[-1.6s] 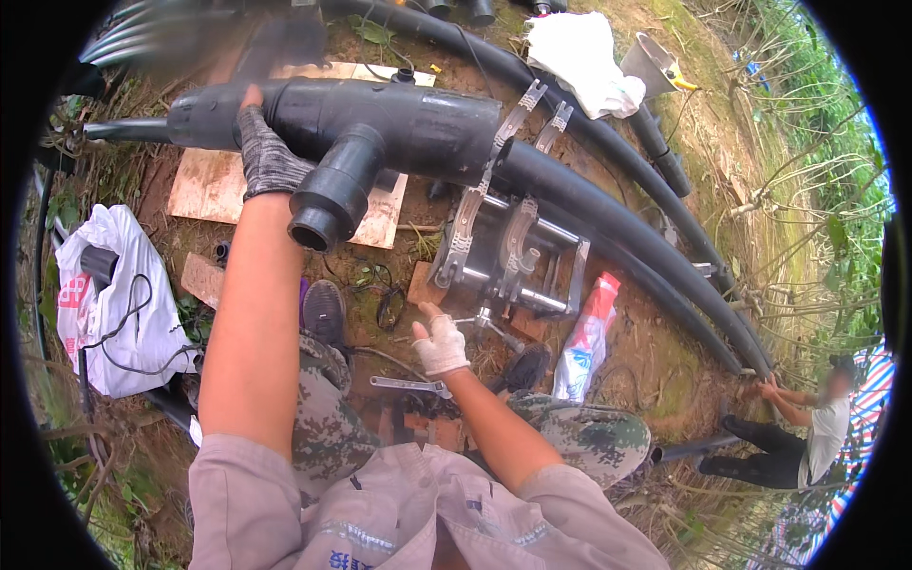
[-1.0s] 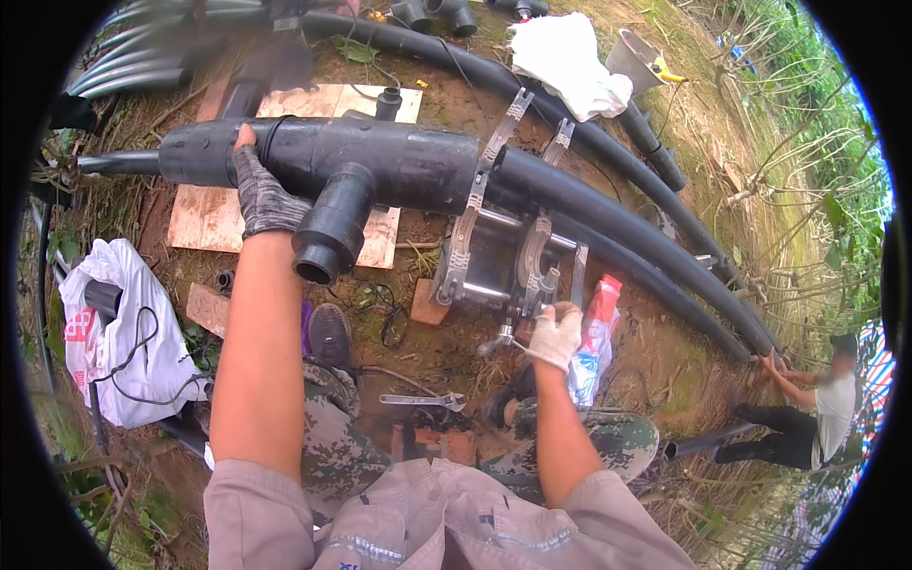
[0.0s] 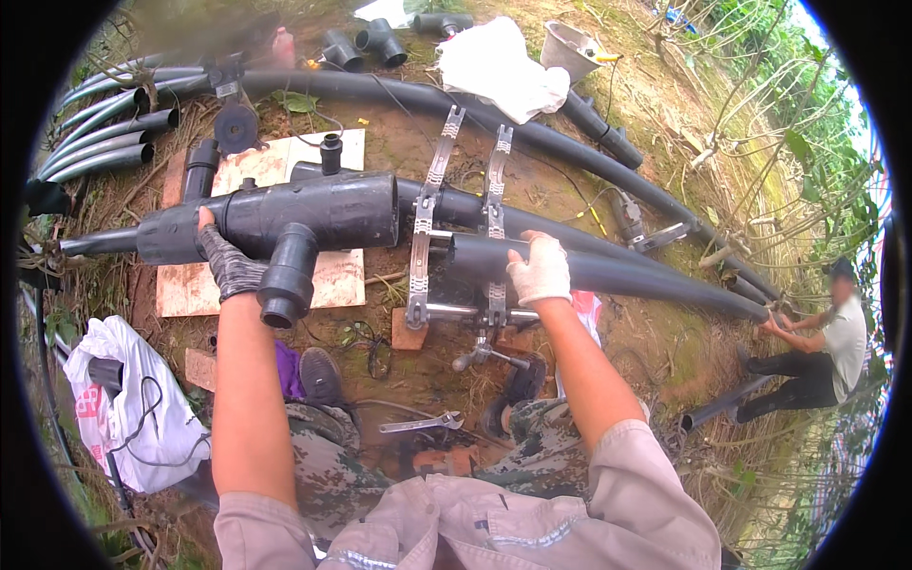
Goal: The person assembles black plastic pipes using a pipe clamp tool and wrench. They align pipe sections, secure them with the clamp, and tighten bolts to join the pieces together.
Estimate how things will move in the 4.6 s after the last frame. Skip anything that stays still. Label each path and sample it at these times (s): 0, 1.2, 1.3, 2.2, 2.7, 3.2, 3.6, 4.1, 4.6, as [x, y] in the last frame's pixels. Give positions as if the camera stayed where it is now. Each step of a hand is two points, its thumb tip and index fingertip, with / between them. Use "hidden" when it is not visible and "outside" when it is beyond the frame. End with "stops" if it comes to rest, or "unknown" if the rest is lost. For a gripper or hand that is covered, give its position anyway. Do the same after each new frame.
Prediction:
black pipe manifold with side branches: [274, 221] [341, 258] [342, 258] [339, 257] [341, 256] [336, 251] [336, 250] [332, 249] [339, 244]
metal pipe clamp tool: [460, 278] [455, 256] [456, 255] [463, 246] [463, 241] [462, 245] [466, 247] [474, 267] [476, 257]
left hand: [206, 205]/[249, 197] [315, 236]/[331, 242] [315, 237]/[331, 242] [325, 250]/[325, 254] [333, 247]/[332, 252] [411, 269]/[397, 290] [409, 267]/[404, 286] [413, 272]/[400, 286] [417, 267]/[413, 269]
right hand: [514, 257]/[529, 235] [439, 123]/[460, 126] [439, 120]/[457, 126] [415, 340]/[415, 329] [415, 266]/[440, 227] [410, 264]/[439, 230] [409, 265]/[440, 233] [430, 342]/[440, 324] [415, 350]/[424, 348]

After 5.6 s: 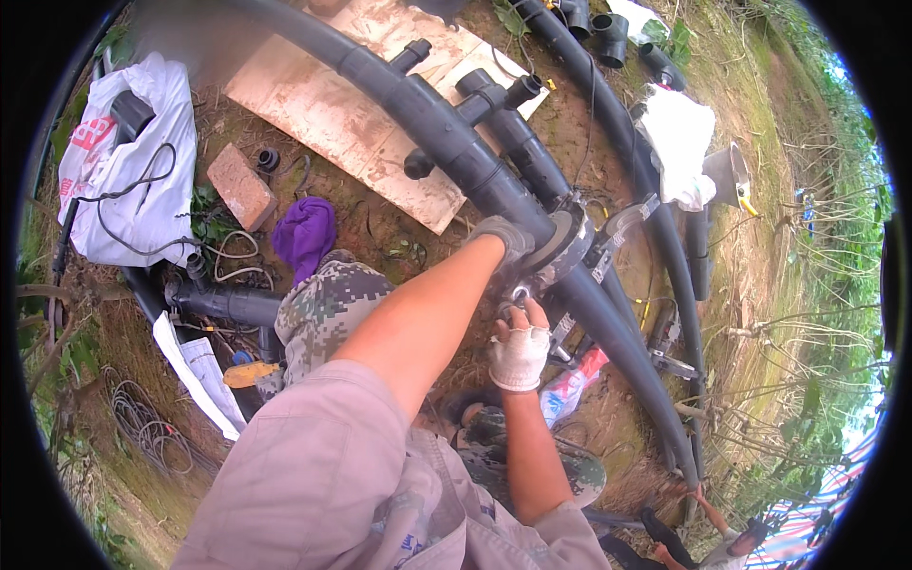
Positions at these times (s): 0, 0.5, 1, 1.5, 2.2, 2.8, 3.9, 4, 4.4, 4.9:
metal pipe clamp tool: [570, 274] [569, 275] [572, 276] [569, 275] [574, 278] [576, 274] [569, 280] [567, 271] [537, 276] [545, 278]
left hand: [529, 245]/[515, 238] [528, 245]/[517, 240] [529, 242]/[519, 238] [529, 245]/[518, 239] [527, 248]/[521, 241] [527, 243]/[519, 237] [524, 231]/[502, 246] [514, 236]/[493, 240] stops
right hand: [502, 323]/[515, 308] [499, 333]/[519, 310] [491, 330]/[503, 314] [510, 329]/[515, 312] [504, 321]/[519, 310] [505, 329]/[527, 301] [554, 244]/[576, 236] [546, 234]/[573, 229] [460, 308]/[476, 303] [459, 307]/[462, 318]

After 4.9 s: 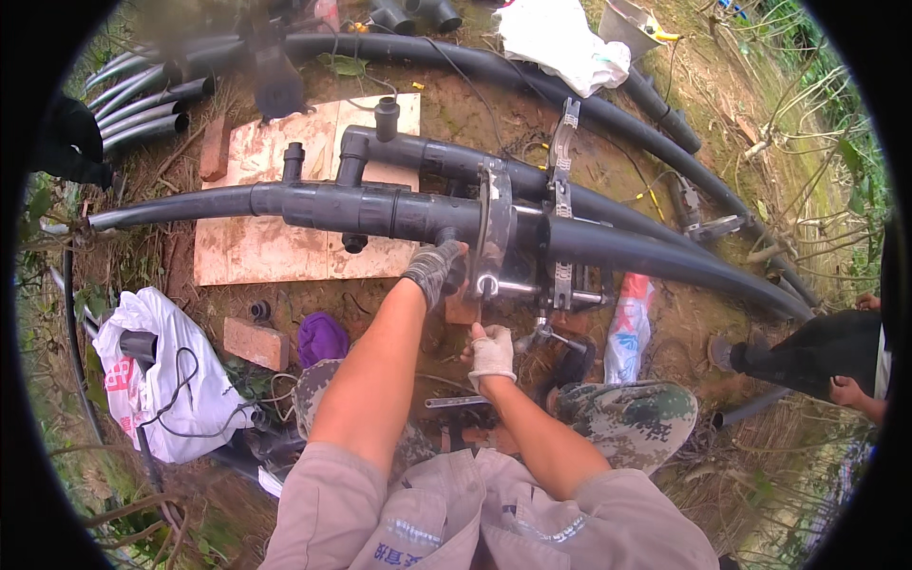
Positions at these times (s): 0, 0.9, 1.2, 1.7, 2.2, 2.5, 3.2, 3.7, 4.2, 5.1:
metal pipe clamp tool: [526, 247] [535, 247] [533, 245] [537, 236] [543, 225] [545, 224] [534, 231] [526, 233] [522, 234] [530, 237]
left hand: [466, 242]/[454, 253] [474, 240]/[467, 251] [474, 239]/[464, 250] [481, 237]/[474, 245] [480, 238]/[474, 242] [482, 239]/[475, 240] [472, 239]/[465, 254] [459, 245]/[446, 254] stops
right hand: [470, 323]/[481, 329] [498, 318]/[485, 324] [485, 326]/[497, 312] [509, 317]/[495, 304] [503, 284]/[517, 267] [511, 284]/[524, 267] [479, 285]/[506, 280] [473, 291]/[492, 281] [473, 291]/[485, 283] [480, 286]/[495, 275]

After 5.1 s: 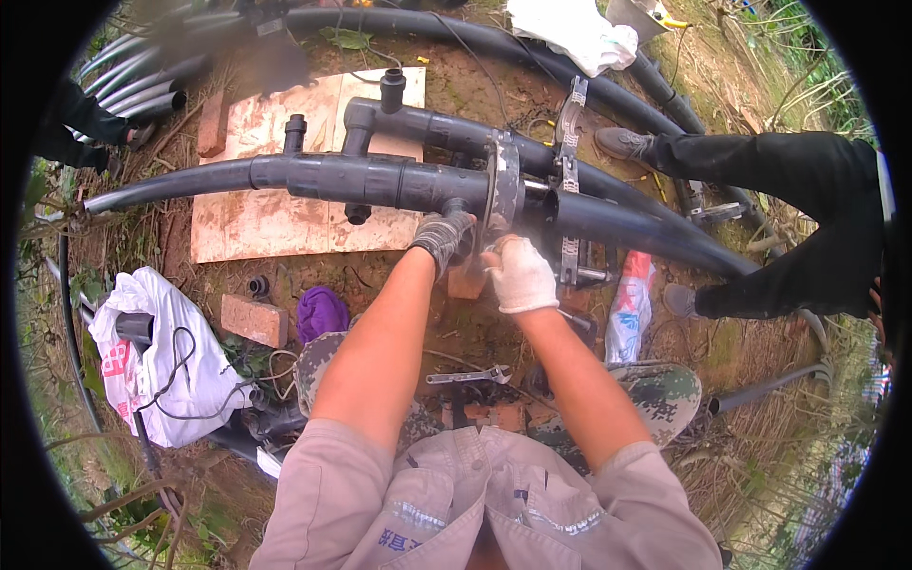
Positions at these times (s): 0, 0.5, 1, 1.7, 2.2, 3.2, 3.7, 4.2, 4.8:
long black plastic pipe: [656, 232] [656, 232] [656, 232] [656, 232] [656, 232] [658, 234] [660, 231] [670, 225] [628, 229]
metal pipe clamp tool: [534, 211] [528, 212] [527, 215] [527, 215] [527, 215] [527, 215] [527, 215] [527, 215] [522, 236]
silver adjustable wrench: [469, 376] [469, 376] [464, 380] [465, 377] [464, 360] [464, 328] [465, 307] stops
left hand: [472, 215]/[455, 226] [466, 213]/[438, 220] [507, 199]/[460, 167] [495, 222]/[468, 193] [502, 216]/[492, 192] [557, 234]/[519, 208] [572, 230]/[540, 201] [566, 227]/[538, 208] [575, 229]/[540, 207]
right hand: [484, 258]/[500, 247] [485, 277]/[495, 258] [460, 390]/[462, 383] [459, 364]/[462, 367] [473, 360]/[482, 348] [587, 251]/[583, 200] [592, 248]/[585, 204] [594, 245]/[578, 208] [570, 94]/[579, 97]

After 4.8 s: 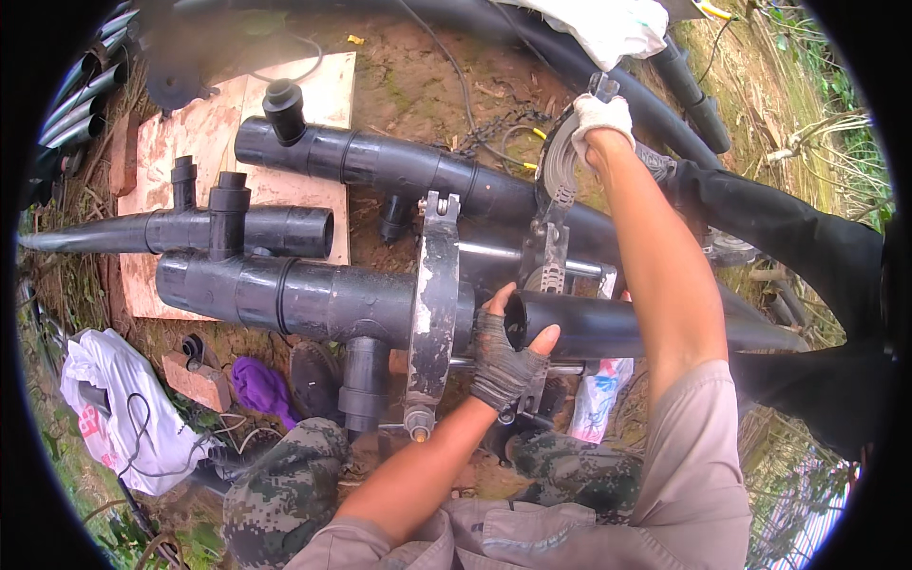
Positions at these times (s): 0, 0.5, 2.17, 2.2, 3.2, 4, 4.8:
long black plastic pipe: [627, 328] [669, 320] [669, 323] [667, 322] [667, 309] stops
metal pipe clamp tool: [484, 306] [511, 324] [490, 305] [490, 305] [482, 287] [496, 307] [494, 303]
left hand: [553, 329]/[510, 285] [520, 291]/[502, 265] [540, 302]/[504, 271] [539, 301]/[503, 271] [506, 312]/[471, 290] [512, 343]/[515, 357] [524, 350]/[536, 356]
right hand: [576, 98]/[588, 102] [585, 347]/[634, 344] [593, 353]/[599, 286] [593, 352]/[599, 285] [518, 347]/[582, 309] [512, 420]/[537, 401] [539, 388]/[567, 379]

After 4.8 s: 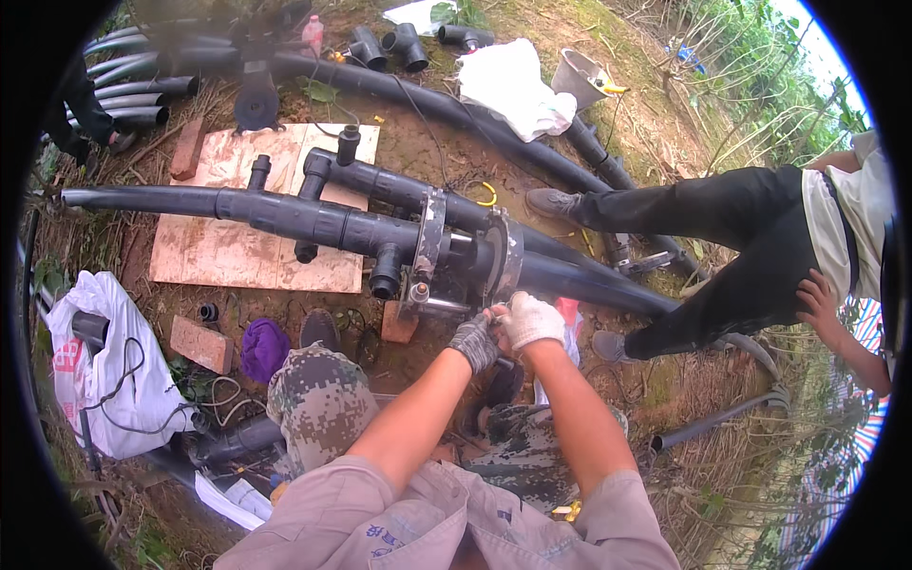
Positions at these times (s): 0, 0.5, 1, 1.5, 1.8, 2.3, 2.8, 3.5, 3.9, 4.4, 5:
long black plastic pipe: [584, 284] [584, 284] [584, 284] [584, 284] [584, 284] [584, 284] [584, 284] [578, 284] [575, 287] [566, 276] [576, 272]
metal pipe clamp tool: [465, 261] [473, 267] [468, 269] [447, 262] [457, 259] [452, 260] [464, 266] [457, 266] [458, 277] [447, 271] [442, 269]
left hand: [486, 307]/[495, 310] [493, 313]/[504, 317] [487, 312]/[501, 317] [468, 306]/[483, 304] [473, 304]/[488, 305] [467, 304]/[483, 308] [474, 320]/[482, 324] [410, 201]/[403, 185] [395, 205]/[391, 192] [380, 203]/[378, 190] [380, 206]/[377, 196]
right hand: [498, 312]/[518, 313] [506, 315]/[522, 306] [500, 318]/[514, 307] [483, 312]/[501, 312] [492, 320]/[507, 316] [492, 328]/[500, 319] [500, 322]/[504, 313] [484, 371]/[505, 349] [419, 351]/[420, 353] [435, 344]/[429, 350] [432, 347]/[420, 357]

